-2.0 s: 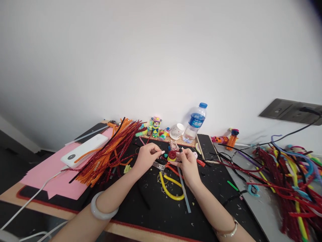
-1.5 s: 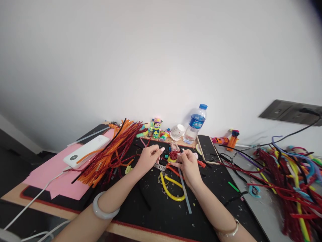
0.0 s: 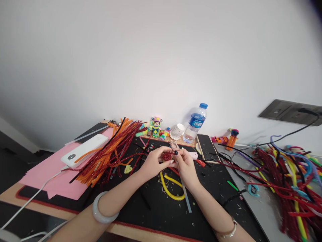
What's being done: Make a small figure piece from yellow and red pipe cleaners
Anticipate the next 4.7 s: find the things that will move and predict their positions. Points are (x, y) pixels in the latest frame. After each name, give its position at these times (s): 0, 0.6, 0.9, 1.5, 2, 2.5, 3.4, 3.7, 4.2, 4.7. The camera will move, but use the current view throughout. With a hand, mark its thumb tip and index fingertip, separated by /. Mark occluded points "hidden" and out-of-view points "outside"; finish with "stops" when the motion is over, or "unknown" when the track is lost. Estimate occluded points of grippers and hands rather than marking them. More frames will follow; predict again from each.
red and yellow pipe cleaner figure piece: (167, 157) (166, 154) (166, 155) (168, 153) (162, 148) (168, 157) (172, 163) (169, 156) (169, 153) (162, 146)
left hand: (171, 162)/(173, 151) (170, 158)/(169, 148) (170, 161)/(168, 149) (170, 158)/(168, 147) (167, 153)/(165, 145) (169, 161)/(171, 150) (173, 169)/(176, 153) (170, 158)/(171, 147) (171, 156)/(170, 148) (164, 149)/(163, 140)
right hand: (177, 152)/(177, 156) (174, 153)/(175, 158) (175, 153)/(175, 156) (177, 152)/(178, 155) (183, 152)/(181, 147) (178, 155)/(173, 150) (180, 151)/(180, 156) (180, 151)/(181, 156) (179, 155)/(180, 160) (186, 155)/(183, 148)

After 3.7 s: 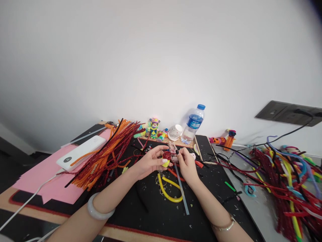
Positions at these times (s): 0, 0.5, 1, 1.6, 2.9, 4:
red and yellow pipe cleaner figure piece: (167, 158) (166, 155) (160, 148) (156, 145) (157, 147) (159, 148)
pink hot glue gun with glue stick: (173, 152) (173, 152) (175, 154) (179, 147) (176, 154) (177, 150)
left hand: (167, 161)/(169, 149) (168, 158)/(168, 150) (161, 151)/(160, 141) (157, 146)/(152, 142) (157, 151)/(153, 147) (160, 151)/(155, 148)
right hand: (178, 153)/(179, 158) (177, 156)/(177, 162) (184, 156)/(181, 150) (186, 154)/(184, 142) (174, 159)/(173, 158) (183, 155)/(182, 145)

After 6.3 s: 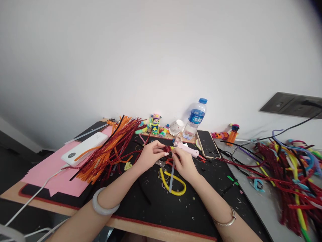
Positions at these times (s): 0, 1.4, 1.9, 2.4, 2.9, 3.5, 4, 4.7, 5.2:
right hand: (174, 154)/(173, 158) (172, 153)/(175, 150) (172, 153)/(172, 150) (171, 154)/(170, 152) (170, 155)/(170, 152) (171, 155)/(169, 146) (172, 154)/(171, 143) (172, 153)/(170, 146) (172, 154)/(170, 147)

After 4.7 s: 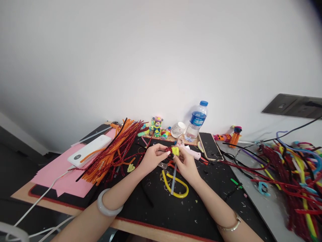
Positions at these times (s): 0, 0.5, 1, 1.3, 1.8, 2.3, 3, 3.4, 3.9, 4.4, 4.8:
right hand: (174, 155)/(172, 148) (173, 156)/(171, 149) (174, 156)/(172, 150) (174, 156)/(173, 151) (174, 155)/(173, 151) (175, 155)/(175, 145) (175, 155)/(174, 147) (176, 155)/(174, 147) (176, 155)/(174, 147) (176, 154)/(176, 146) (179, 151)/(177, 146)

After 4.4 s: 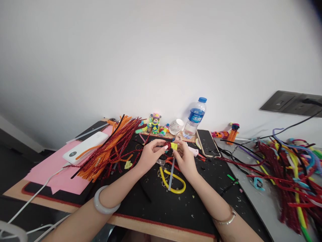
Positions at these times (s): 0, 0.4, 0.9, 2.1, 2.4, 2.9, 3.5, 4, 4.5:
red and yellow pipe cleaner figure piece: (172, 146) (172, 146) (170, 148) (168, 150) (169, 151) (169, 152) (168, 152) (170, 156) (165, 146)
left hand: (167, 148)/(166, 143) (168, 153)/(166, 141) (169, 154)/(168, 146) (167, 155)/(169, 147) (168, 155)/(169, 148) (168, 156)/(168, 149) (167, 156)/(168, 148) (170, 160)/(170, 154) (165, 149)/(162, 143)
right hand: (174, 150)/(173, 143) (177, 148)/(175, 143) (175, 149)/(172, 145) (176, 150)/(171, 149) (176, 150)/(172, 150) (176, 150)/(171, 150) (176, 150)/(172, 152) (175, 150)/(174, 154) (186, 149)/(185, 141)

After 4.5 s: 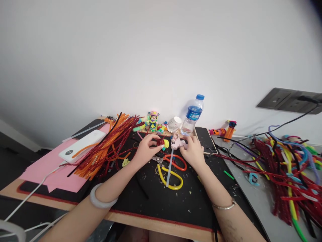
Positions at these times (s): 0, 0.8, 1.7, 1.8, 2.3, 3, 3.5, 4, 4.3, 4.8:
red and yellow pipe cleaner figure piece: (163, 143) (158, 136) (158, 138) (158, 138) (157, 138) (157, 137) (158, 137) (165, 145) stops
pink hot glue gun with glue stick: (177, 143) (181, 133) (179, 140) (179, 140) (179, 140) (178, 141) (177, 140) (175, 143) stops
left hand: (162, 146)/(160, 141) (157, 139)/(154, 134) (159, 142)/(157, 138) (158, 142)/(157, 138) (158, 141)/(155, 137) (157, 141)/(154, 137) (157, 140)/(154, 136) (164, 149)/(164, 143) (163, 148)/(163, 143) (163, 148)/(161, 141)
right hand: (183, 147)/(183, 139) (184, 141)/(181, 134) (176, 146)/(178, 149) (176, 146)/(178, 149) (175, 147)/(177, 149) (174, 148)/(173, 147) (183, 147)/(180, 137) (175, 149)/(169, 138) (173, 150)/(167, 139) (172, 152)/(165, 141)

